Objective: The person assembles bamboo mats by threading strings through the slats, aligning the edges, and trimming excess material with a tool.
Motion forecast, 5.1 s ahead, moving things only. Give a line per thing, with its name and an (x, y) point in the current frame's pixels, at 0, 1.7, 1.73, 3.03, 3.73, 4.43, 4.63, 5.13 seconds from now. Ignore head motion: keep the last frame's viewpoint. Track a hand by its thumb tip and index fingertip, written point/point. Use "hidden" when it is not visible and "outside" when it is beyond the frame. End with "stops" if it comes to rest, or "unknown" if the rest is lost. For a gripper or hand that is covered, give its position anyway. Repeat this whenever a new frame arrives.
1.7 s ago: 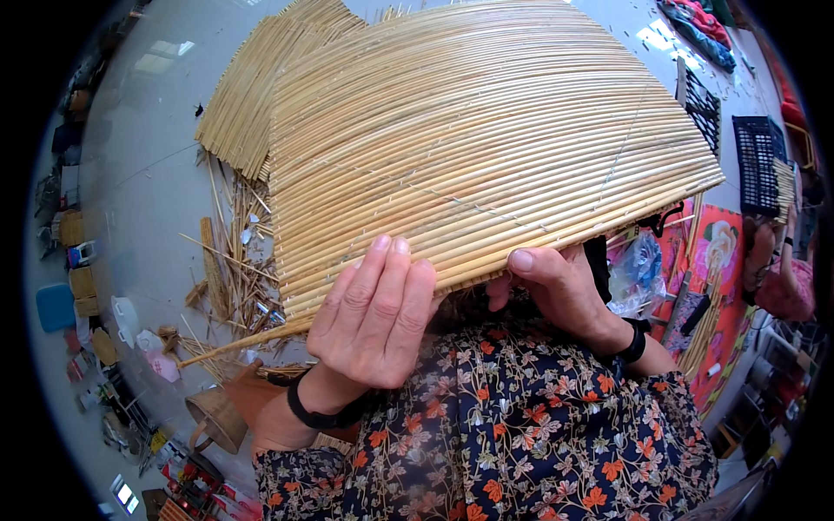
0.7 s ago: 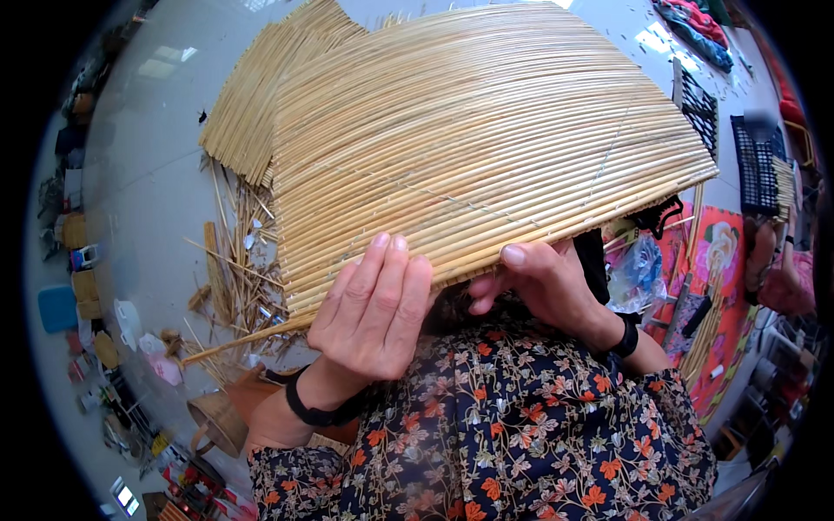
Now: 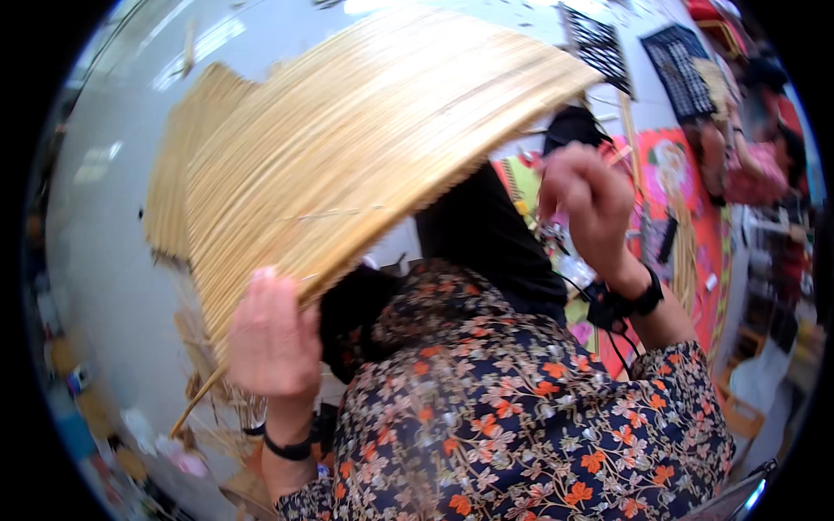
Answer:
bamboo slat mat with long edge rods: (365, 150) (269, 155) (270, 151) (263, 151) (263, 150) (261, 146) (261, 147) (268, 137)
dark red-handled pliers: hidden (533, 170) (543, 169) (380, 270) (368, 266) (364, 282) (358, 289) (326, 377)
left hand: (299, 295)/(285, 273) (280, 289)/(255, 272) (283, 287)/(257, 270) (307, 261)/(288, 246) (305, 255)/(287, 240) (301, 261)/(294, 242) (301, 260)/(294, 244) (307, 257)/(291, 242)
right hand: (549, 176)/(545, 170) (551, 158)/(545, 161) (561, 149)/(552, 155) (411, 323)/(380, 312) (399, 318)/(369, 312) (379, 351)/(360, 330) (375, 358)/(361, 337) (362, 434)/(333, 400)

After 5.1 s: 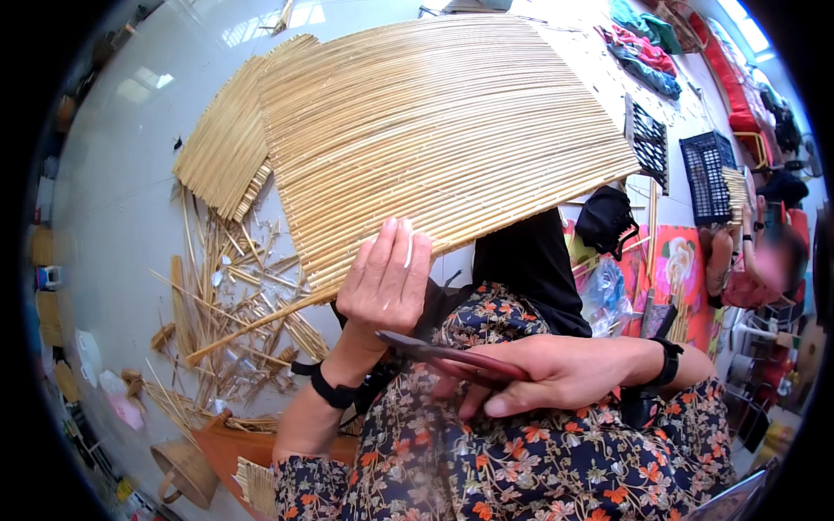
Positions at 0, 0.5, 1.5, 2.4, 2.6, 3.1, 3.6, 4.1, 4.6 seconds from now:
bamboo slat mat with long edge rods: (433, 137) (428, 139) (438, 141) (401, 138) (407, 129) (428, 152) (423, 154) (408, 159) (409, 168)
dark red-handled pliers: (450, 358) (610, 247) hidden hidden hidden hidden hidden hidden hidden
needle with white string: (409, 250) (404, 260) (399, 253) (393, 251) (370, 248) (395, 184) (414, 140) (401, 157) (413, 161)
left hand: (422, 253)/(420, 234) (417, 255)/(417, 237) (414, 260)/(414, 237) (428, 257)/(426, 247) (422, 260)/(418, 248) (404, 255)/(404, 238) (402, 291)/(397, 275) (364, 308)/(376, 287) (361, 284)/(370, 270)
right hand: (485, 412)/(443, 384) (614, 267)/(589, 256) (565, 238)/(561, 233) (420, 240)/(419, 232) (389, 236)/(372, 230) unknown

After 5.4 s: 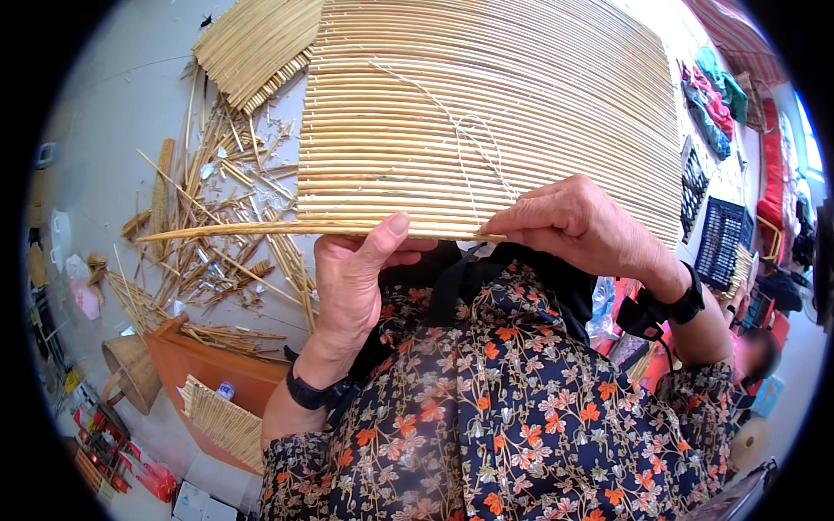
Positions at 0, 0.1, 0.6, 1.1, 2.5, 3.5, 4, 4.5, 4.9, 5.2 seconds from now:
bamboo slat mat with long edge rods: (485, 115) (485, 115) (486, 116) (483, 116) (481, 112) (482, 89) (591, 87) (534, 117) (516, 119) (507, 116)
left hand: (401, 220)/(408, 207) (401, 223)/(408, 207) (441, 232)/(446, 209) (435, 231)/(443, 214) (426, 253)/(442, 236) (459, 202)/(486, 171) (473, 49)/(486, 7) (461, 94)/(471, 67) (463, 112)/(458, 75) (467, 114)/(462, 82)
right hand: (514, 235)/(488, 227) (512, 233)/(490, 225) (508, 235)/(490, 222) (510, 239)/(483, 227) (512, 232)/(498, 229) (559, 181)/(566, 176) (553, 8)/(554, 30) (513, 73)/(513, 86) (507, 81)/(508, 92) (509, 86)/(512, 97)

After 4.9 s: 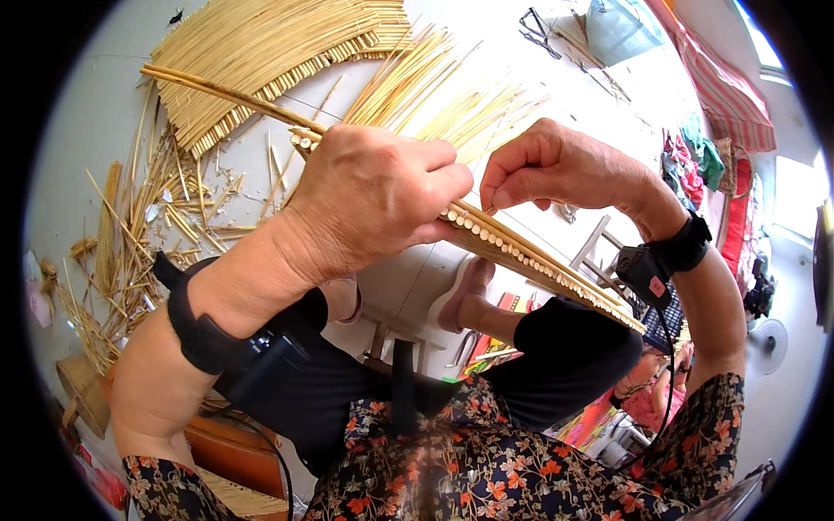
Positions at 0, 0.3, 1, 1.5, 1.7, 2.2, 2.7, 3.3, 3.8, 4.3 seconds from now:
bamboo slat mat with long edge rods: (493, 245) (484, 239) (483, 241) (477, 237) (475, 236) (459, 219) (533, 246) (585, 270) (596, 277) (590, 279)
needle with white string: hidden hidden hidden hidden hidden hidden hidden (519, 264) (569, 339) (506, 341)
left hand: (439, 226)/(442, 190) (442, 227)/(445, 197) (446, 231)/(441, 203) (447, 235)/(443, 207) (447, 235)/(439, 210) (440, 226)/(436, 194) (497, 259)/(516, 233) (490, 332)/(530, 321) (504, 325)/(536, 318) (495, 342)/(532, 335)
right hand: (490, 201)/(487, 207) (491, 206)/(491, 212) (492, 214)/(494, 217) (490, 261)/(495, 206) (488, 256)/(491, 208) (474, 232)/(461, 189) (532, 317)/(517, 304) (503, 328)/(498, 311) (587, 363)/(592, 365) (541, 353)/(538, 359)

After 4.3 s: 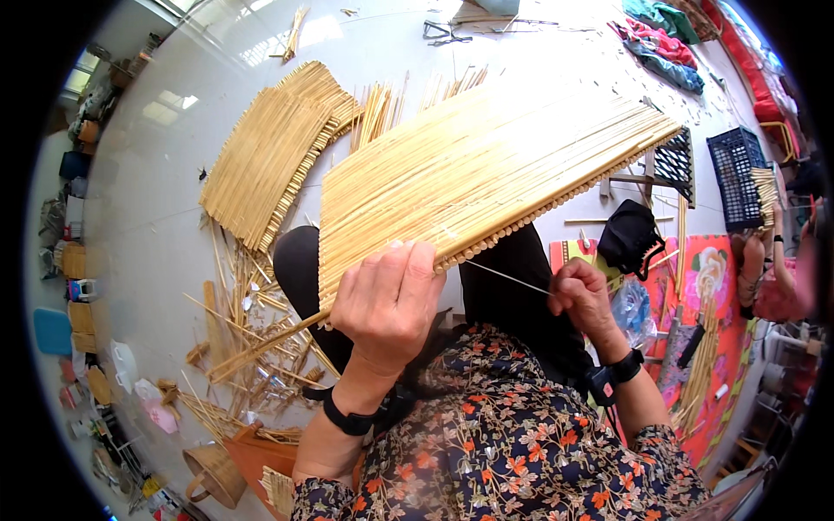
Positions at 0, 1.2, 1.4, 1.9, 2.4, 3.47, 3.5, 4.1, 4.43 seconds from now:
bamboo slat mat with long edge rods: (476, 176) (447, 171) (447, 178) (434, 169) (430, 154) (429, 154) (429, 154) (429, 155) (421, 167)
needle with white string: (519, 281) (446, 224) (431, 212) (411, 189) (397, 186) (395, 185) (395, 185) (397, 190) (403, 204)
left hand: (433, 266)/(429, 241) (410, 204)/(398, 188) (403, 202)/(389, 187) (373, 193)/(364, 172) (374, 186)/(361, 168) (372, 187)/(362, 175) (372, 187)/(362, 176) (374, 190)/(363, 178) (369, 211)/(360, 186)
right hand: (561, 279)/(562, 287) (456, 261)/(449, 248) (453, 232)/(453, 223) (428, 195)/(427, 188) (414, 194)/(411, 189) (413, 198)/(406, 187) (413, 198)/(406, 187) (413, 201)/(407, 191) (417, 208)/(402, 210)

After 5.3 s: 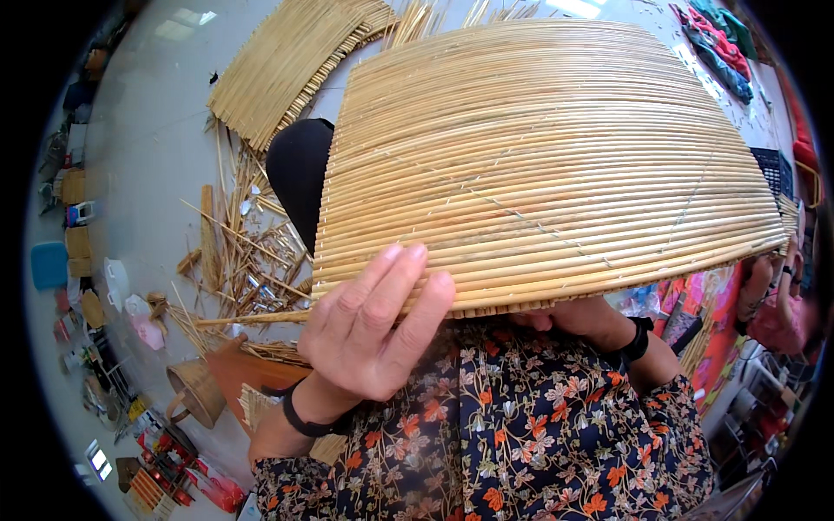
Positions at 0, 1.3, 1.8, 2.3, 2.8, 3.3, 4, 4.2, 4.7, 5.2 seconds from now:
bamboo slat mat with long edge rods: (528, 169) (533, 170) (558, 142) (518, 41) (521, 44) (521, 45) (526, 46) (532, 52) (541, 52) hidden
needle with white string: hidden hidden (500, 277) (428, 168) (420, 152) (422, 153) (425, 155) (425, 161) (439, 167) (439, 165)
left hand: (430, 294)/(440, 273) (436, 293)/(444, 274) (385, 243)/(378, 204) (353, 178)/(333, 137) (366, 169)/(333, 129) (362, 174)/(339, 131) (372, 172)/(339, 131) (370, 176)/(347, 132) (376, 180)/(349, 138) unknown
right hand: (503, 300)/(501, 303) (506, 307)/(514, 321) (528, 293)/(515, 293) (484, 191)/(457, 182) (469, 183)/(444, 160) (471, 183)/(447, 165) (473, 176)/(447, 168) (475, 188)/(455, 171) (491, 195)/(468, 182) (489, 193)/(468, 182)

